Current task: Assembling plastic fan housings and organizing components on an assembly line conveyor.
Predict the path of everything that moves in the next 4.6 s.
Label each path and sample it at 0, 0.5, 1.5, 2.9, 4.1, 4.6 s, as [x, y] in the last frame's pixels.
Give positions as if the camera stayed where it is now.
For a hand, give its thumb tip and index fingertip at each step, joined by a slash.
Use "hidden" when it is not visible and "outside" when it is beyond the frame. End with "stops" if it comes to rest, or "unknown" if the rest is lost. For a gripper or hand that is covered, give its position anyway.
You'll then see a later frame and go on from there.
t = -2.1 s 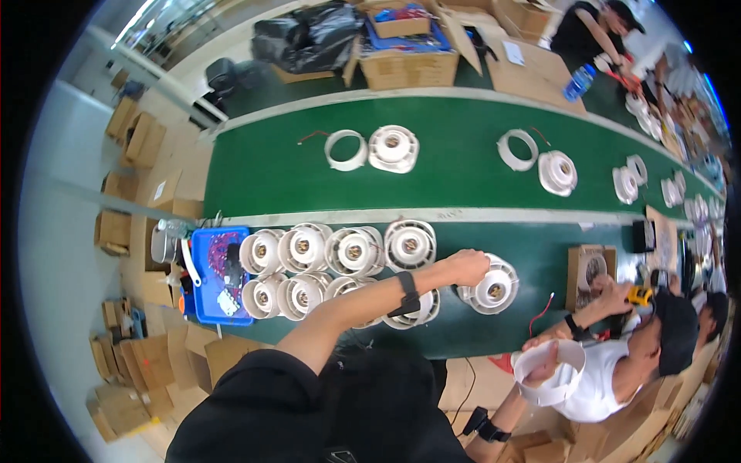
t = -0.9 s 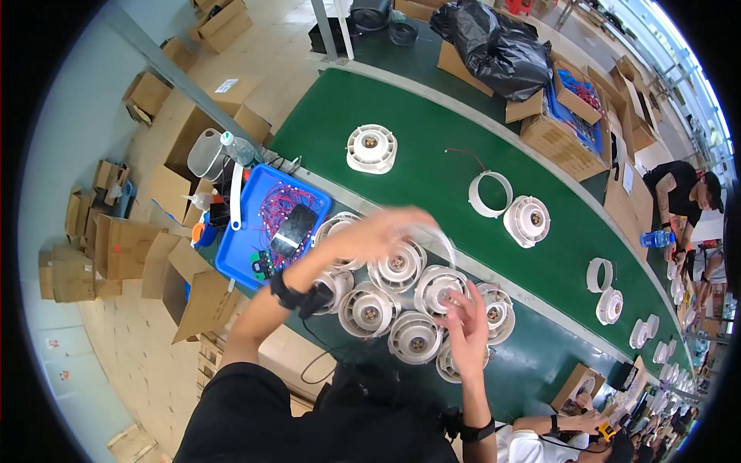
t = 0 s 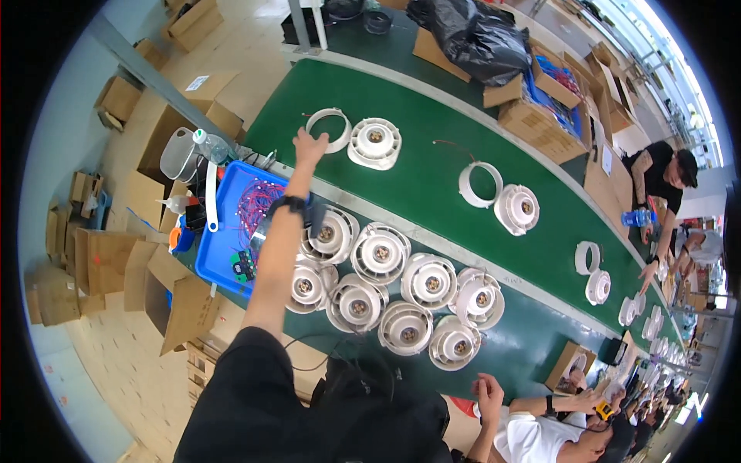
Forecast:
white plastic ring with wire: [328, 130] [432, 201] stops
left hand: [353, 137]/[329, 135] [393, 389]/[401, 375] [294, 369]/[296, 370] [340, 374]/[340, 372] [358, 371]/[359, 362] [438, 413]/[447, 411]
right hand: [491, 387]/[487, 383] [450, 395]/[440, 396] [431, 412]/[433, 403] [429, 407]/[434, 399] [433, 399]/[436, 397] [489, 378]/[496, 376]

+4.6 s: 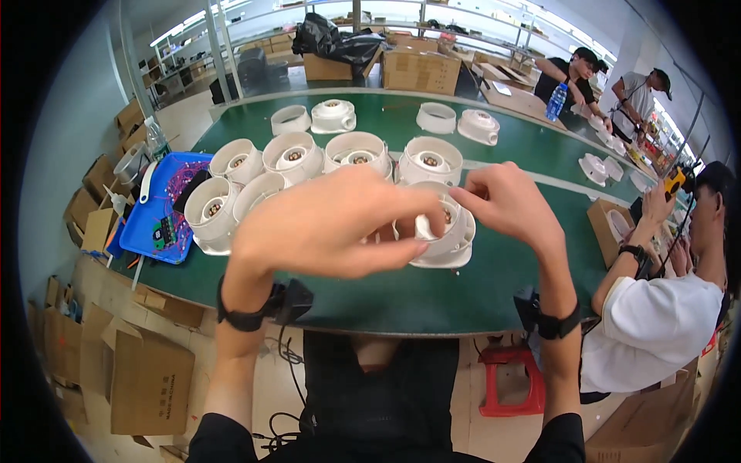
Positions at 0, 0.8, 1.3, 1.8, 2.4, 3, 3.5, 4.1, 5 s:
white plastic ring with wire: [440, 218] [436, 226] [468, 174] [413, 169] [405, 138] [418, 121] [418, 123] [416, 86] [443, 69]
left hand: [409, 255]/[423, 242] [373, 173]/[372, 166] [397, 164]/[387, 138] [385, 181]/[386, 130] [375, 169]/[384, 109] [381, 151]/[394, 99] [380, 151]/[395, 100] [378, 122]/[398, 75] [417, 121]/[417, 61]
right hand: [460, 194]/[474, 201] [460, 195]/[445, 190] [511, 143]/[493, 123] [456, 164]/[437, 138] [457, 158]/[438, 114] [442, 148]/[451, 84] [442, 152]/[447, 92] [439, 101]/[485, 64] [462, 64]/[541, 45]

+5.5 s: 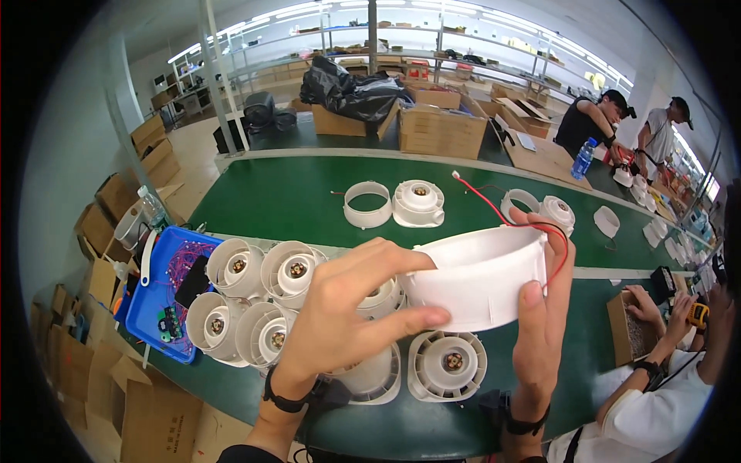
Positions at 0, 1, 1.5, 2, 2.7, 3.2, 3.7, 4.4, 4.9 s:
white plastic ring with wire: [477, 278] hidden hidden hidden [412, 264] [423, 259] [426, 270] [423, 250] [396, 272]

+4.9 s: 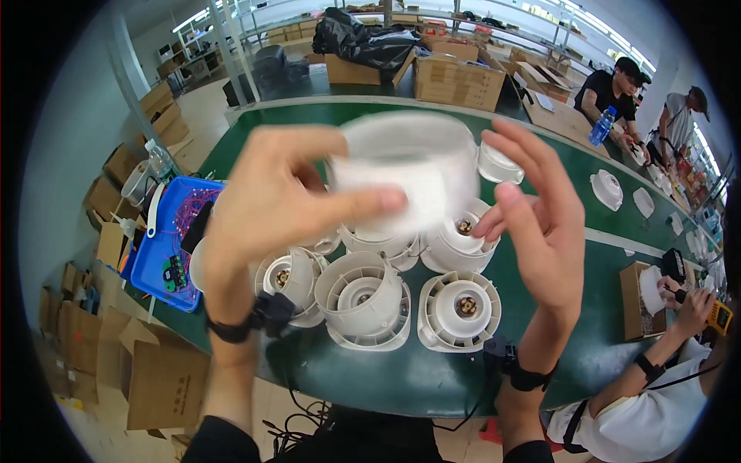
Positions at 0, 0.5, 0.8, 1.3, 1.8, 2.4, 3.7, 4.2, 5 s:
white plastic ring with wire: [403, 171] [323, 137] [312, 155] stops
white fan motor base: [460, 310] [460, 310] [460, 310] [458, 320] [451, 362] [339, 94] [377, 140] stops
white plastic ring with wire: [462, 235] [462, 235] [462, 235] [462, 235] [462, 235] [462, 235] [510, 220] [482, 243] [415, 204]
left hand: [388, 190]/[350, 177] [310, 147]/[294, 141] [312, 140]/[309, 126] [418, 371]/[442, 354] [429, 402]/[485, 358] [346, 126]/[345, 60] [499, 232]/[497, 216] [458, 318]/[455, 289] [443, 260]/[429, 148]
right hand: [504, 183]/[500, 132] [522, 208]/[508, 173] [529, 216]/[508, 181] [542, 227]/[522, 194] [584, 223]/[567, 184] [591, 207]/[583, 170] [553, 230]/[545, 197] [566, 182]/[518, 221] [503, 167]/[407, 168]

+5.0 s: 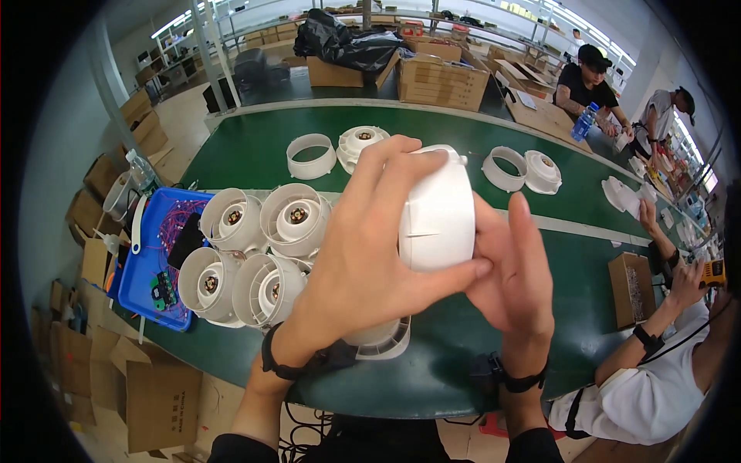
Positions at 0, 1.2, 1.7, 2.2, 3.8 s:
white plastic ring with wire: [433, 216] [410, 240] [435, 235] [472, 226] [479, 228]
left hand: [456, 269]/[446, 161] [436, 237]/[428, 167] [450, 226]/[444, 176] [461, 251]/[455, 160] [452, 239]/[465, 180]
right hand: [519, 181]/[419, 179] [521, 222]/[382, 240] [545, 185]/[406, 237] [528, 172]/[427, 200] [491, 187]/[433, 200]

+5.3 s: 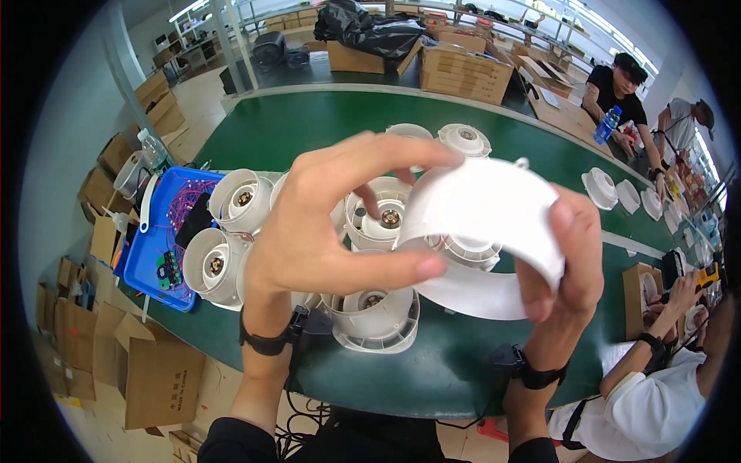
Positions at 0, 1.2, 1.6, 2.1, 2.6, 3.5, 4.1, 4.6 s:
white plastic ring with wire: [482, 237] [369, 126] [289, 134] stops
white fan motor base: [465, 248] [465, 248] [465, 248] [465, 248] [479, 260] [366, 125] [365, 148] hidden
left hand: [427, 242]/[445, 150] [355, 174]/[331, 191] [284, 148]/[273, 153] [417, 172]/[424, 145] [470, 286]/[506, 247] [368, 139]/[382, 100] [360, 163]/[386, 130] [434, 171]/[446, 151]
right hand: [555, 196]/[498, 217] [542, 164]/[512, 151] [508, 203]/[493, 192] [536, 210]/[522, 195] [583, 235]/[568, 215] [618, 224]/[602, 209] [586, 217]/[565, 201] [567, 212]/[545, 199]

